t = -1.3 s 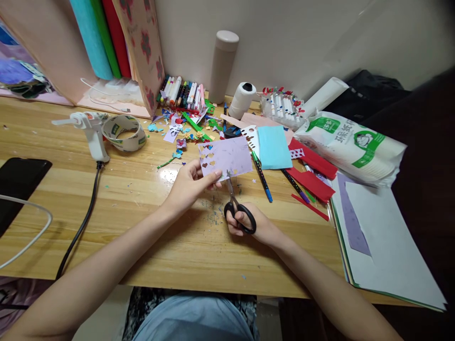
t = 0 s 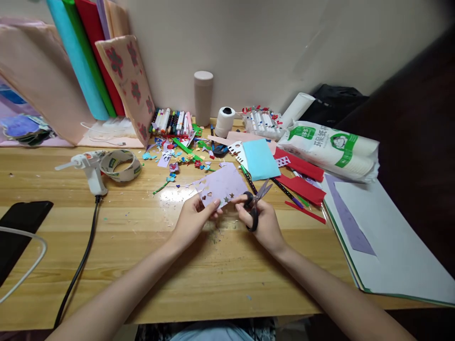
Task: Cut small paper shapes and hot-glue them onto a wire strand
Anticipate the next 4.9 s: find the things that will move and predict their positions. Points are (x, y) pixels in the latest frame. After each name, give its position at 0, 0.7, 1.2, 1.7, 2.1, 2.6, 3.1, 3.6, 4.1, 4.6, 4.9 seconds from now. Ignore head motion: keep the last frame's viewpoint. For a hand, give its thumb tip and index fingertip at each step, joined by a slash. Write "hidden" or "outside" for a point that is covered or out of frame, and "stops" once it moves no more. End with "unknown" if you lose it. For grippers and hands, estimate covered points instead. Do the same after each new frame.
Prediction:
lavender paper sheet with cut-out holes: (222, 185) (225, 192) (199, 172) (203, 168) (207, 171) (217, 180) stops
black-handled scissors: (255, 201) (251, 203) (258, 190) (267, 181) (230, 222) stops
left hand: (223, 200)/(219, 202) (229, 207)/(226, 214) (201, 184)/(201, 190) (201, 183)/(205, 192) (207, 185)/(206, 189) (216, 192)/(213, 197) stops
right hand: (234, 205)/(233, 206) (232, 209)/(235, 209) (245, 196)/(246, 195) (254, 183)/(247, 194) (234, 225)/(221, 246) (228, 223)/(225, 243) (231, 225)/(226, 244) stops

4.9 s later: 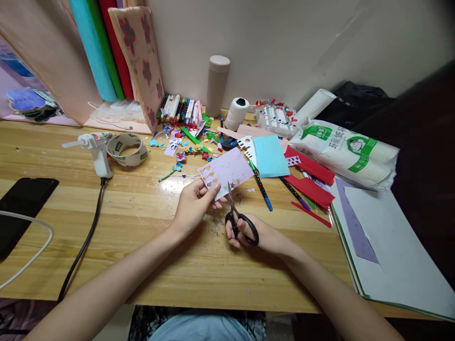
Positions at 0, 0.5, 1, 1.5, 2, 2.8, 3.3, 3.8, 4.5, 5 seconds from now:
lavender paper sheet with cut-out holes: (226, 172) (225, 171) (224, 170) (218, 175) (220, 180) (222, 168) (233, 179) (233, 185) (229, 169) (229, 172)
black-handled scissors: (236, 215) (235, 214) (235, 214) (237, 215) (238, 218) (236, 213) (231, 221) (231, 224) (234, 218) (235, 217)
left hand: (225, 185)/(219, 190) (225, 184)/(219, 188) (227, 187)/(223, 191) (231, 194)/(227, 199) (233, 196)/(233, 205) (220, 184)/(213, 193) (216, 178)/(216, 183) (216, 178)/(218, 184) (222, 185)/(211, 195) (222, 182)/(211, 192)
right hand: (240, 220)/(231, 238) (235, 221)/(231, 236) (235, 222)/(232, 234) (239, 223)/(232, 233) (235, 224)/(230, 231) (232, 223)/(234, 231) (225, 233)/(233, 240) (224, 236)/(233, 241) (240, 228)/(235, 239) (239, 227)/(238, 237)

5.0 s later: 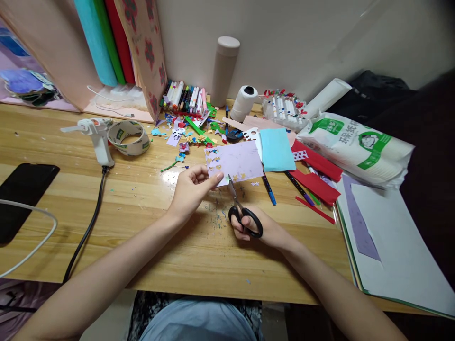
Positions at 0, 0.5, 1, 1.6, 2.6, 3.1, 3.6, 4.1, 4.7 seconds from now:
lavender paper sheet with cut-out holes: (235, 163) (232, 161) (237, 185) (238, 181) (237, 179) (240, 181) (239, 181) (236, 171) (236, 169)
black-handled scissors: (239, 209) (238, 209) (237, 218) (236, 218) (233, 219) (233, 219) (232, 219) (233, 215) (233, 214)
left hand: (227, 174)/(215, 183) (228, 174)/(220, 180) (223, 169)/(220, 178) (222, 172)/(219, 179) (226, 177)/(223, 185) (223, 176)/(224, 186) (224, 176)/(224, 186) (224, 177)/(223, 182) (224, 176)/(222, 182)
right hand: (244, 219)/(241, 229) (239, 217)/(239, 229) (234, 229)/(240, 234) (245, 227)/(239, 239) (246, 229)/(234, 242) (243, 227)/(233, 241) (239, 229)/(231, 241) (241, 222)/(231, 236) (236, 222)/(232, 233)

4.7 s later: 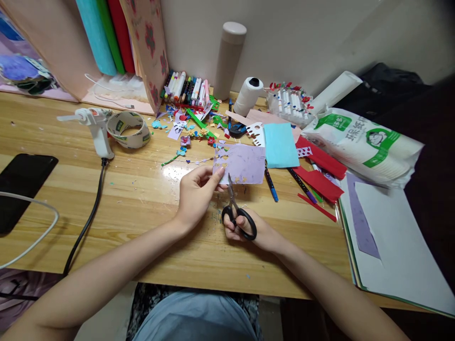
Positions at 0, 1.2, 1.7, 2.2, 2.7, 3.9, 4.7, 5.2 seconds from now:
lavender paper sheet with cut-out holes: (240, 164) (249, 194) (247, 176) (229, 150) (230, 151) (234, 156) (231, 155) (225, 158)
black-handled scissors: (235, 209) (237, 221) (238, 213) (244, 203) (244, 204) (243, 210) stops
left hand: (226, 170)/(225, 176) (232, 173)/(229, 186) (228, 165)/(228, 175) (233, 172)/(229, 173) (232, 170)/(227, 174) (223, 164)/(215, 179) (232, 174)/(224, 187) (227, 165)/(216, 172)
right hand: (238, 218)/(234, 229) (238, 233)/(243, 238) (243, 228)/(243, 234) (256, 215)/(244, 228) (252, 215)/(248, 226) (235, 224)/(245, 227) (248, 219)/(244, 226) (234, 220)/(241, 226)

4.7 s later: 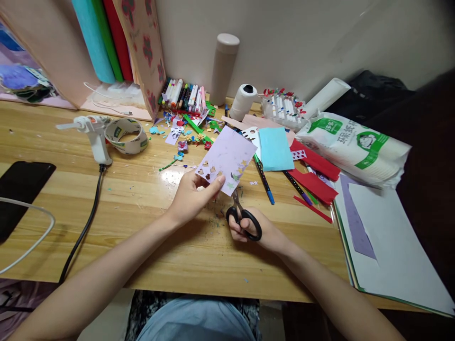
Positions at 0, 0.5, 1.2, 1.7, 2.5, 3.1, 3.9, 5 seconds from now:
lavender paper sheet with cut-out holes: (226, 160) (221, 164) (219, 166) (218, 171) (217, 168) (217, 163) (216, 165) (232, 181)
black-handled scissors: (239, 212) (237, 213) (242, 208) (242, 210) (241, 210) (239, 211) (239, 211) (267, 190)
left hand: (228, 179)/(220, 192) (222, 170)/(213, 177) (227, 175)/(224, 187) (230, 181)/(225, 186) (223, 172)/(219, 187) (219, 167)/(208, 180) (219, 168)/(213, 174) (232, 185)/(226, 195)
right hand: (244, 223)/(241, 230) (231, 224)/(238, 230) (244, 217)/(241, 226) (245, 218)/(241, 229) (240, 219)/(242, 227) (232, 222)/(242, 228) (231, 218)/(244, 225) (244, 194)/(244, 195)

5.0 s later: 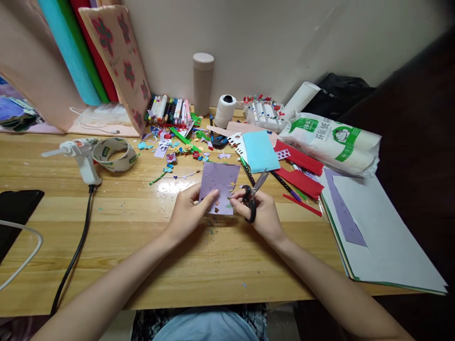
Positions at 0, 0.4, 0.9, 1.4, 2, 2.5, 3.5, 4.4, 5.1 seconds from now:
lavender paper sheet with cut-out holes: (218, 189) (219, 192) (201, 174) (203, 174) (203, 170) (203, 170) (206, 172) (209, 172) (201, 167)
black-handled scissors: (252, 193) (251, 191) (260, 180) (239, 197) (230, 216) (230, 213) (230, 215) (228, 217) (228, 210)
small lavender paper star: hidden (232, 196) (244, 187) stops
left hand: (218, 193)/(215, 202) (217, 192)/(211, 201) (202, 176)/(201, 182) (212, 186)/(206, 177) (206, 184)/(201, 172) (208, 183)/(202, 172) (208, 185)/(202, 175) (206, 184)/(202, 175) (209, 184)/(203, 171)
right hand: (231, 199)/(232, 200) (233, 199)/(237, 200) (250, 183)/(250, 184) (244, 194)/(228, 213) (231, 218)/(231, 238) (231, 218)/(231, 238) (231, 220)/(235, 237) (225, 227)/(237, 236) (231, 216)/(229, 231)

